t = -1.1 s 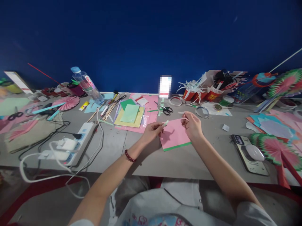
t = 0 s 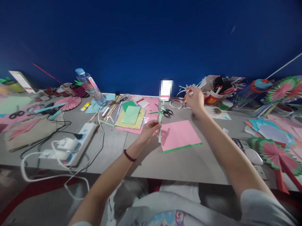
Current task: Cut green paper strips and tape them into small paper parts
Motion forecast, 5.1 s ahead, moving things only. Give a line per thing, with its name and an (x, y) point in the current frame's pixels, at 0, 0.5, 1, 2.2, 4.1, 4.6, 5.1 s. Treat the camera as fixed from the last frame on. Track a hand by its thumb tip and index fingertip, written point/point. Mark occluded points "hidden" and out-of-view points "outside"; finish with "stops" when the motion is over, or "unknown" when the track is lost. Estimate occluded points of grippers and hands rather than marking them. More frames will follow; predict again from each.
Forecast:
light green paper strip: (160, 125) (165, 124) (167, 125) (166, 129) (169, 126) (177, 116) (171, 129)
white tape backing strip: hidden hidden hidden hidden hidden (152, 116) (158, 123)
left hand: (163, 125)/(160, 124) (165, 126)/(161, 127) (166, 126)/(163, 127) (164, 130)/(166, 130) unknown
right hand: (188, 95)/(185, 91) (166, 125)/(165, 126) (167, 127)/(166, 128) (167, 130)/(167, 132) (171, 127)/(171, 129) (188, 117)/(189, 121) (176, 125)/(177, 128)

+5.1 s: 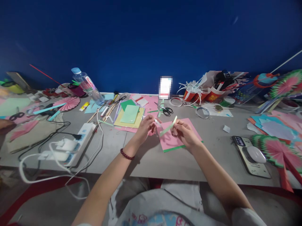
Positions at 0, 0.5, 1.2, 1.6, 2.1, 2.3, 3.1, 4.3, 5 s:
light green paper strip: (169, 128) (168, 137) (163, 131) (158, 122) (154, 119) (156, 119) (154, 129) (161, 119) (163, 123)
white tape backing strip: (157, 122) (157, 137) (156, 129) (161, 128) (189, 115) (198, 82) hidden hidden hidden
left hand: (155, 118)/(153, 122) (157, 129)/(156, 135) (156, 124)/(154, 127) (158, 123)/(157, 126) (152, 117)/(151, 116) (154, 119)/(154, 116) (150, 125)/(158, 118) (150, 120)/(156, 112) (162, 124)/(161, 126)
right hand: (175, 124)/(175, 127) (172, 128)/(172, 131) (173, 126)/(171, 123) (162, 133)/(163, 132) (184, 118)/(186, 121) (195, 86)/(195, 88) (175, 104)/(171, 102) (171, 122)/(171, 124) (168, 124)/(168, 127)

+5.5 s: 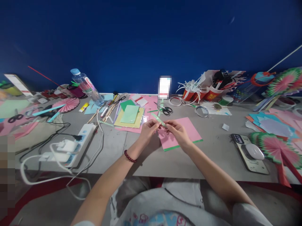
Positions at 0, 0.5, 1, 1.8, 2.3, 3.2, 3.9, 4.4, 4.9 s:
light green paper strip: (159, 120) (160, 121) (160, 122) (162, 123) (163, 124) (169, 127) (171, 122) (191, 119) (189, 134)
left hand: (161, 123)/(159, 127) (161, 124)/(160, 128) (161, 123)/(160, 127) (161, 124)/(160, 126) (164, 126)/(162, 128) (167, 133)/(166, 136) (166, 127)/(169, 128) (175, 154)/(177, 145) (180, 141)/(180, 135)
right hand: (166, 124)/(165, 123) (165, 126)/(164, 124) (167, 128)/(162, 126) (167, 124)/(165, 128) (165, 125)/(165, 129) (169, 126)/(166, 128) (174, 121)/(174, 124) (200, 123)/(195, 121) (197, 141)/(189, 137)

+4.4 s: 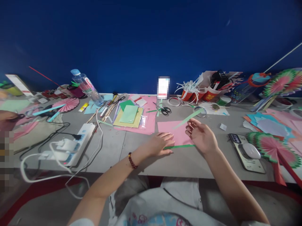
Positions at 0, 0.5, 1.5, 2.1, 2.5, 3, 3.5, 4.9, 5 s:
pink paper sheet with green edge: (176, 134) (174, 136) (184, 137) (190, 148) (187, 147) (176, 152) (178, 157) stops
light green paper strip: (188, 118) (185, 133) (160, 133) (156, 134) (158, 131) (163, 133) (169, 133) (169, 140) (169, 140)
left hand: (172, 153)/(174, 145) (177, 140)/(177, 134) (157, 133)/(158, 132) (151, 132)/(153, 131) (150, 138)/(152, 129) (159, 151)/(158, 133) (166, 157)/(159, 136) (163, 156)/(163, 148) (163, 156)/(163, 148)
right hand: (197, 123)/(191, 120) (194, 140)/(185, 136) (191, 158)/(186, 147) (170, 153)/(168, 141) (175, 147)/(169, 138) (173, 134)/(167, 134) (171, 134)/(170, 136) (162, 142)/(167, 141) (162, 142)/(168, 141)

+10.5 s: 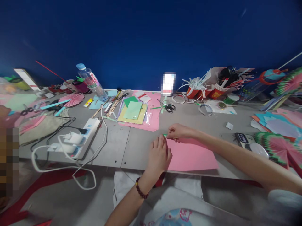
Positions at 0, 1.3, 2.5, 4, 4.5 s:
right hand: (166, 139)/(172, 138) (179, 138)/(180, 135) (182, 138)/(181, 135) (187, 151)/(183, 138) (182, 149)/(179, 139)

